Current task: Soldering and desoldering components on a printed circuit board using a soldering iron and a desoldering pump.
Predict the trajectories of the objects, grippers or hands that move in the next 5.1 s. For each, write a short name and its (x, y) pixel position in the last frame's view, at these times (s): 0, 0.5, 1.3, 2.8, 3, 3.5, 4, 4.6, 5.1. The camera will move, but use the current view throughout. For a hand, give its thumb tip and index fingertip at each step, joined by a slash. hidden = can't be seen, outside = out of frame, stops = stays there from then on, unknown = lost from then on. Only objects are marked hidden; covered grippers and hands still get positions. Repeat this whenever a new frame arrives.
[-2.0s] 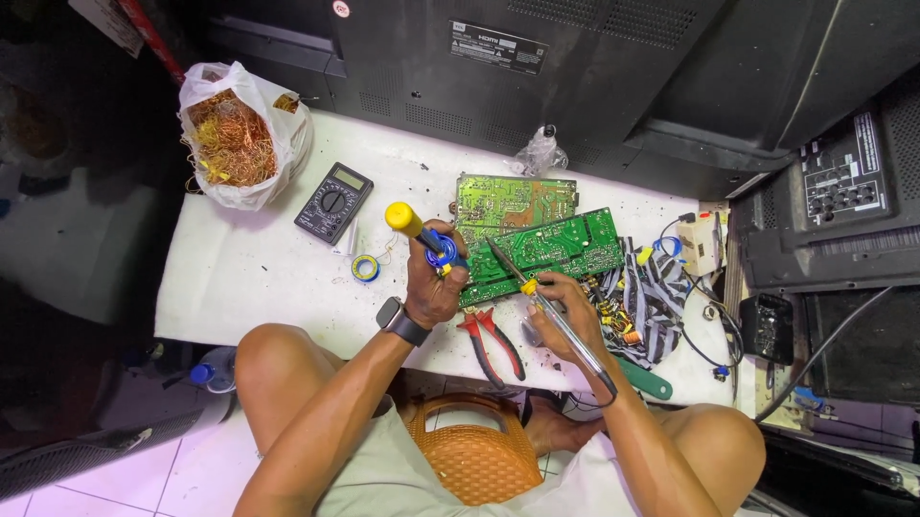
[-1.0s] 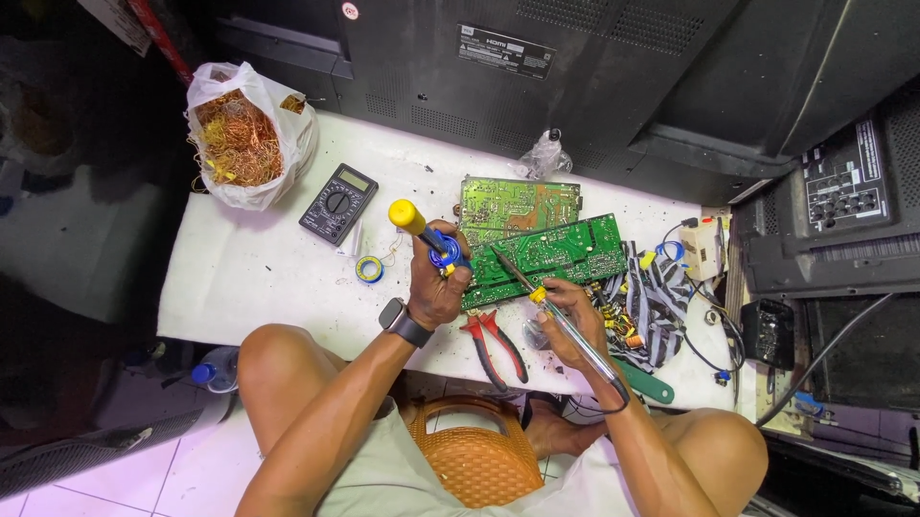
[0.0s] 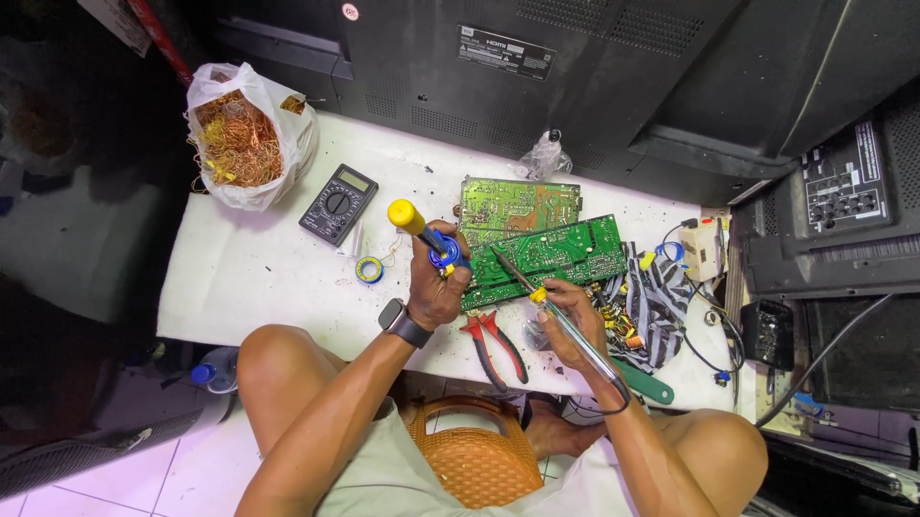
blue and yellow desoldering pump: (440, 250) (439, 251) (446, 251) (443, 253) (441, 250) (456, 197) (464, 185) (500, 219) (421, 218)
left hand: (466, 266)/(453, 228) (466, 266)/(453, 229) (471, 268)/(457, 229) (470, 271)/(456, 233) (469, 269)/(455, 231) (477, 213)/(466, 179) (485, 197)/(475, 168) (515, 235)/(506, 205) (466, 233)/(442, 210)

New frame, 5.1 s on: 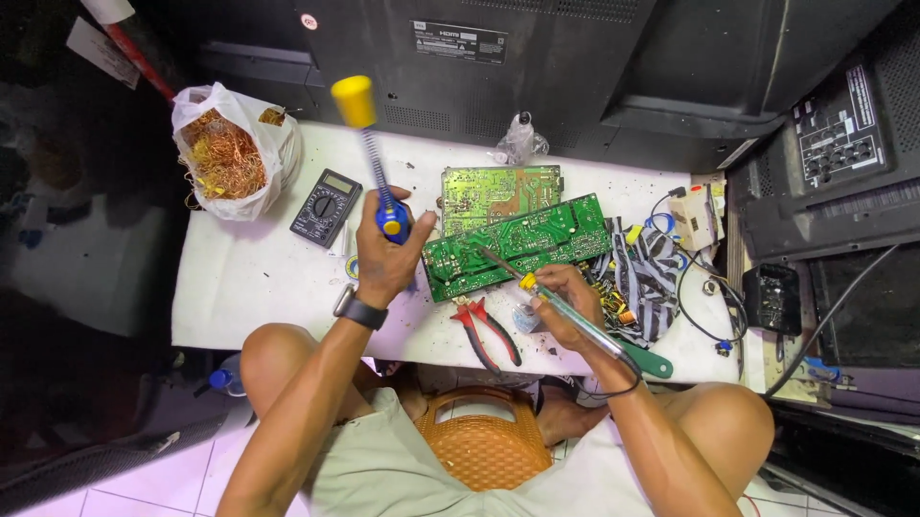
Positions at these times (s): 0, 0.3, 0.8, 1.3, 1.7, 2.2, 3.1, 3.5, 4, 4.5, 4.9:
blue and yellow desoldering pump: (388, 211) (421, 238) (425, 261) (389, 263) (342, 257) (362, 295) (408, 294) (422, 275) (448, 293) (496, 397) (493, 405)
soldering iron with yellow collar: (546, 294) (593, 277) (647, 293) (603, 329) (533, 335) (585, 336) (588, 326) (594, 305) (629, 334) (611, 367) (596, 362)
long dark green circuit board: (517, 247) (520, 246) (526, 265) (503, 278) (466, 251) (478, 321) (497, 322) (510, 302) (519, 303) stops
left hand: (433, 222)/(409, 202) (443, 263)/(420, 239) (452, 272)/(434, 263) (426, 267)/(418, 261) (384, 256)/(379, 251) (395, 304)/(394, 296) (432, 304)/(423, 293) (443, 287)/(427, 278) (457, 316)/(450, 288) (489, 394)/(515, 375) (491, 395)/(518, 381)
right hand: (535, 299)/(541, 283) (582, 277)/(595, 264) (645, 287)/(653, 275) (571, 340)/(581, 326) (498, 367)/(513, 339) (532, 351)/(562, 334) (536, 358)/(574, 321) (543, 335)/(576, 299) (591, 352)/(620, 318) (619, 399)/(611, 356) (588, 401)/(591, 357)

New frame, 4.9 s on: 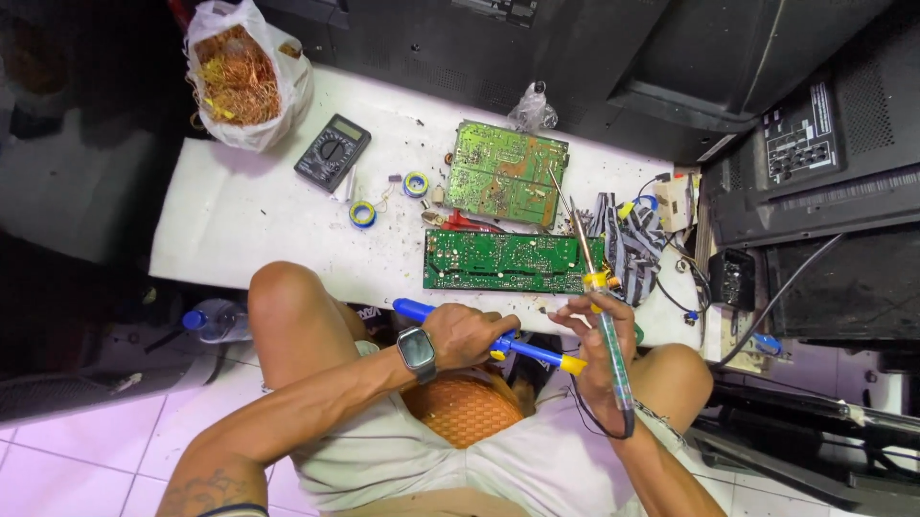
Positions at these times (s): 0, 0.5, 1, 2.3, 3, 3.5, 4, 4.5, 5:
blue and yellow desoldering pump: (496, 340) (467, 333) (464, 328) (393, 198) (403, 201) (407, 205) (411, 206) (415, 211) (423, 219)
soldering iron with yellow collar: (599, 299) (524, 310) (518, 297) (530, 314) (530, 312) (541, 302) (548, 294) (546, 299) (536, 305)
left hand: (491, 336)/(519, 323) (472, 330)/(490, 328) (483, 343)/(485, 334) (406, 207)/(404, 181) (419, 219)/(415, 186) (426, 221)/(421, 189) (429, 224)/(424, 192) (434, 229)/(426, 196) (446, 240)/(437, 203)
right hand: (592, 331)/(593, 297) (509, 330)/(517, 298) (496, 307)/(505, 288) (516, 320)/(525, 299) (519, 316)/(524, 298) (533, 311)/(531, 293) (540, 296)/(543, 280) (535, 301)/(540, 284) (526, 308)/(533, 291)

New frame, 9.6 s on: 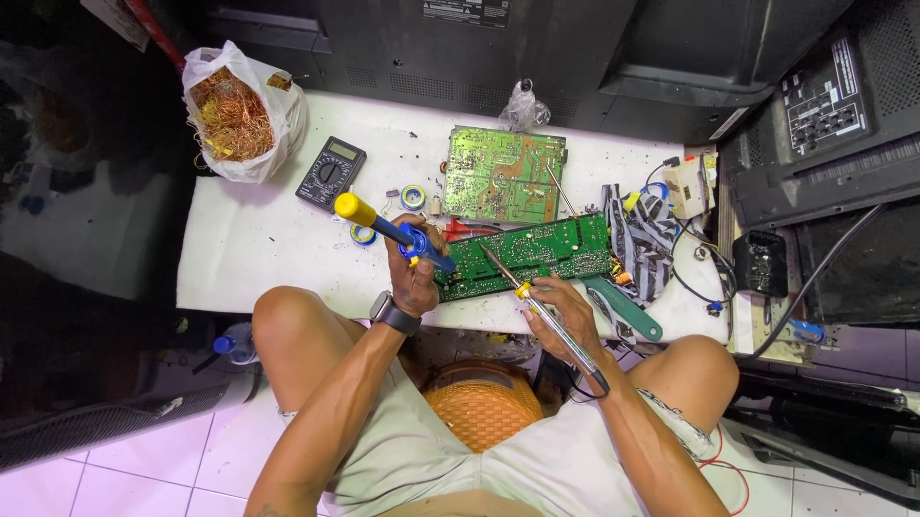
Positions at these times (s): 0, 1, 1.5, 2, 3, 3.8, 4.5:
blue and yellow desoldering pump: (405, 238) (404, 238) (404, 237) (403, 238) (403, 239) (405, 239) (435, 212)
left hand: (427, 259)/(420, 220) (426, 260)/(422, 221) (426, 260)/(421, 221) (426, 259)/(421, 221) (424, 260)/(420, 222) (426, 260)/(422, 221) (452, 235)/(447, 195)

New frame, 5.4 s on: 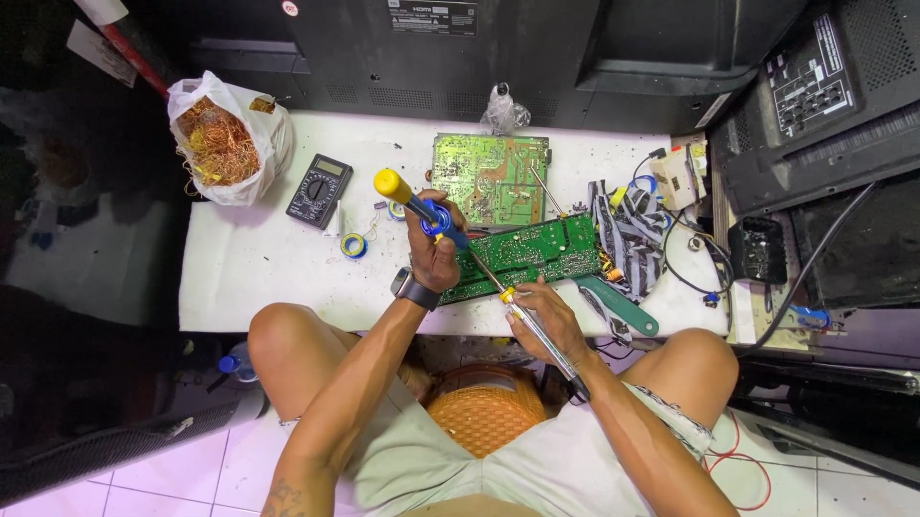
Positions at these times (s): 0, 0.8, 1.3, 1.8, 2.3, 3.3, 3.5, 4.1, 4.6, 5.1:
blue and yellow desoldering pump: (428, 214) (434, 283) (480, 355) (503, 388) (522, 376) (367, 269) (369, 271) (383, 278) stops
soldering iron with yellow collar: (522, 312) (540, 310) (600, 344) (585, 367) (573, 354) (545, 298) (545, 300) (548, 300) (547, 287) (548, 289)
left hand: (449, 239)/(443, 196) (455, 300)/(433, 262) (474, 346)/(470, 344) (540, 396)/(537, 381) (557, 377)/(554, 366) (400, 258)/(391, 256) (403, 257)/(393, 258) (416, 258)/(403, 263) stops
right hand: (510, 317)/(515, 304) (530, 313)/(534, 296) (602, 354)/(601, 327) (590, 379)/(584, 355) (580, 366)/(573, 339) (533, 298)/(531, 288) (533, 301)/(533, 287) (537, 295)/(534, 290) (533, 290)/(533, 279) (538, 288)/(536, 279)

